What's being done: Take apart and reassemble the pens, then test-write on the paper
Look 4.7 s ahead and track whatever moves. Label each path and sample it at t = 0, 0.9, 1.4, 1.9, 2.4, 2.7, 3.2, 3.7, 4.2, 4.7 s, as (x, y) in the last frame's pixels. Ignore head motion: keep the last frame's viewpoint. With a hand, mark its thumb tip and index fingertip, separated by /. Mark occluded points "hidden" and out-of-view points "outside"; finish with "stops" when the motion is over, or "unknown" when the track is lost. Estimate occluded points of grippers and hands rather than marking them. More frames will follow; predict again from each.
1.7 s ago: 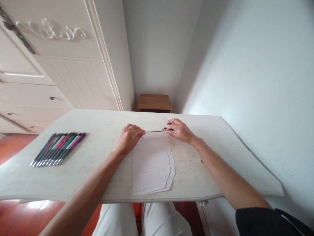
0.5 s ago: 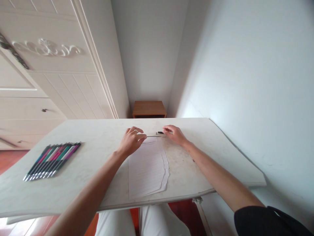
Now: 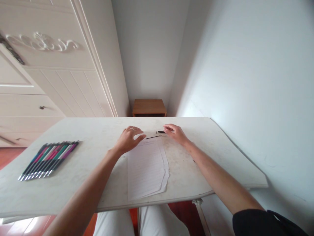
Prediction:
white pen barrel with clip: hidden (120, 143) (115, 147) (116, 149) (116, 147) (116, 147) (122, 144) (129, 143) stops
left hand: (145, 136)/(144, 134) (129, 140)/(131, 140) (130, 141)/(132, 141) (130, 142)/(132, 142) (129, 142)/(131, 140) (127, 141)/(129, 141) (132, 141)/(134, 140) (135, 142)/(136, 142) stops
right hand: (164, 130)/(162, 128) (165, 129)/(164, 127) (157, 137)/(153, 135) (150, 141)/(148, 142) (148, 143)/(148, 142) (148, 142)/(148, 143) (149, 138)/(146, 137) (147, 140)/(144, 138) stops

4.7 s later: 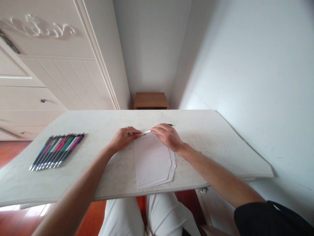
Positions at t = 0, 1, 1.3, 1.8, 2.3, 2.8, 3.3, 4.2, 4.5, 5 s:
thin pen ink refill: (151, 132) (151, 132) (151, 132) (151, 132) (151, 132) (168, 126) (160, 126) (161, 123) stops
white pen barrel with clip: (141, 133) (134, 130) (133, 133) (134, 133) (145, 129) stops
left hand: (141, 135)/(142, 134) (138, 131)/(139, 131) (135, 132)/(136, 132) (135, 133)/(135, 131) (147, 132)/(147, 129) (155, 130)/(155, 132) (153, 130)/(154, 132) (152, 128)/(154, 129) stops
right hand: (153, 132)/(150, 132) (172, 126)/(171, 127) (172, 128)/(170, 129) (172, 127)/(170, 130) (171, 123)/(170, 125) (172, 123)/(170, 123) (172, 122)/(170, 121) (170, 122)/(168, 118) stops

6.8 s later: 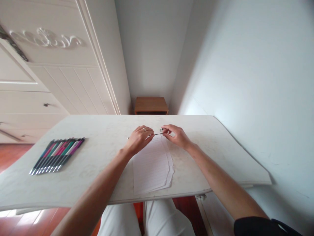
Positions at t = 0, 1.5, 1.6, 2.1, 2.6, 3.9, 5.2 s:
white pen barrel with clip: (134, 137) (134, 137) (134, 137) (135, 136) (134, 130) (142, 137) (144, 138)
left hand: (154, 135)/(155, 135) (150, 137)/(149, 128) (146, 141)/(144, 130) (140, 135)/(140, 136) (140, 131)/(140, 130) (146, 138)/(147, 137) (147, 139)/(148, 139)
right hand: (164, 134)/(160, 128) (166, 130)/(167, 132) (167, 130)/(168, 131) (166, 131)/(166, 132) (168, 129)/(166, 130) (164, 134)/(163, 135) (162, 136)/(162, 137)

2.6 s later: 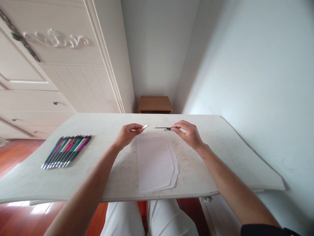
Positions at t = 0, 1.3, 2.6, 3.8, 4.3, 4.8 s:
thin pen ink refill: (164, 128) (165, 133) (164, 134) (164, 135) (163, 134) (161, 132)
white pen barrel with clip: (140, 128) (148, 135) (149, 137) (149, 136) (148, 135) (147, 134)
left hand: (145, 130)/(144, 129) (151, 137)/(151, 136) (152, 138)/(153, 138) (151, 137)/(152, 137) (151, 136)/(152, 136) (150, 134)/(150, 135)
right hand: (173, 129)/(171, 130) (169, 134)/(168, 134) (167, 135)/(166, 136) (167, 136)/(166, 135) (167, 138)/(167, 131) (174, 130)/(173, 129)

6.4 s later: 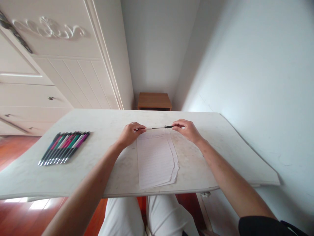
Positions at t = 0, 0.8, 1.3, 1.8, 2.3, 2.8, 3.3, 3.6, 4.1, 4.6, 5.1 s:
white pen barrel with clip: (144, 129) (149, 132) (149, 133) (149, 133) (149, 130) (149, 130) (150, 128) (150, 129) (150, 130) (152, 127) (153, 126)
black pen grip section: (170, 127) (161, 131) (162, 131) (161, 131) (160, 130) (161, 129) (162, 128) (161, 129) (161, 129) (164, 127) (165, 126)
left hand: (145, 129)/(146, 129) (150, 133)/(151, 133) (150, 133)/(152, 133) (150, 133)/(151, 132) (149, 132)/(149, 129) (151, 132)/(150, 129) (150, 124)/(150, 123) (152, 130)/(150, 125) (151, 131)/(149, 132) (148, 125)/(147, 131) (148, 123)/(147, 123)
right hand: (172, 127)/(172, 127) (163, 132)/(163, 132) (164, 131)/(163, 132) (164, 132)/(163, 132) (163, 130)/(162, 132) (163, 130)/(163, 132) (165, 129)/(165, 130) (165, 130)/(164, 130) (164, 129)/(164, 132) (166, 126)/(166, 130) (168, 125)/(167, 129)

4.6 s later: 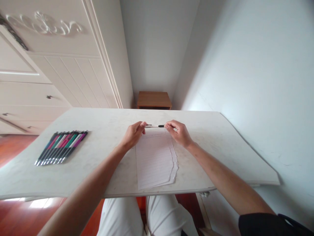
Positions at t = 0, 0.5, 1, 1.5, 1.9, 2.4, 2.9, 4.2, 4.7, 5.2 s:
left hand: (147, 124)/(146, 131) (147, 122)/(146, 122) (149, 128)/(147, 121) (149, 128)/(148, 125) (146, 121)/(145, 128) (145, 120)/(146, 122) (148, 125)/(147, 125) (149, 125)/(147, 126) (146, 124)/(149, 121) (144, 122)/(146, 122)
right hand: (166, 126)/(165, 130) (167, 124)/(167, 128) (167, 125)/(167, 129) (167, 125)/(166, 129) (166, 125)/(166, 129) (167, 125)/(166, 129) (166, 126)/(166, 129) (165, 126)/(166, 130) (167, 125)/(165, 125) (164, 126)/(161, 123)

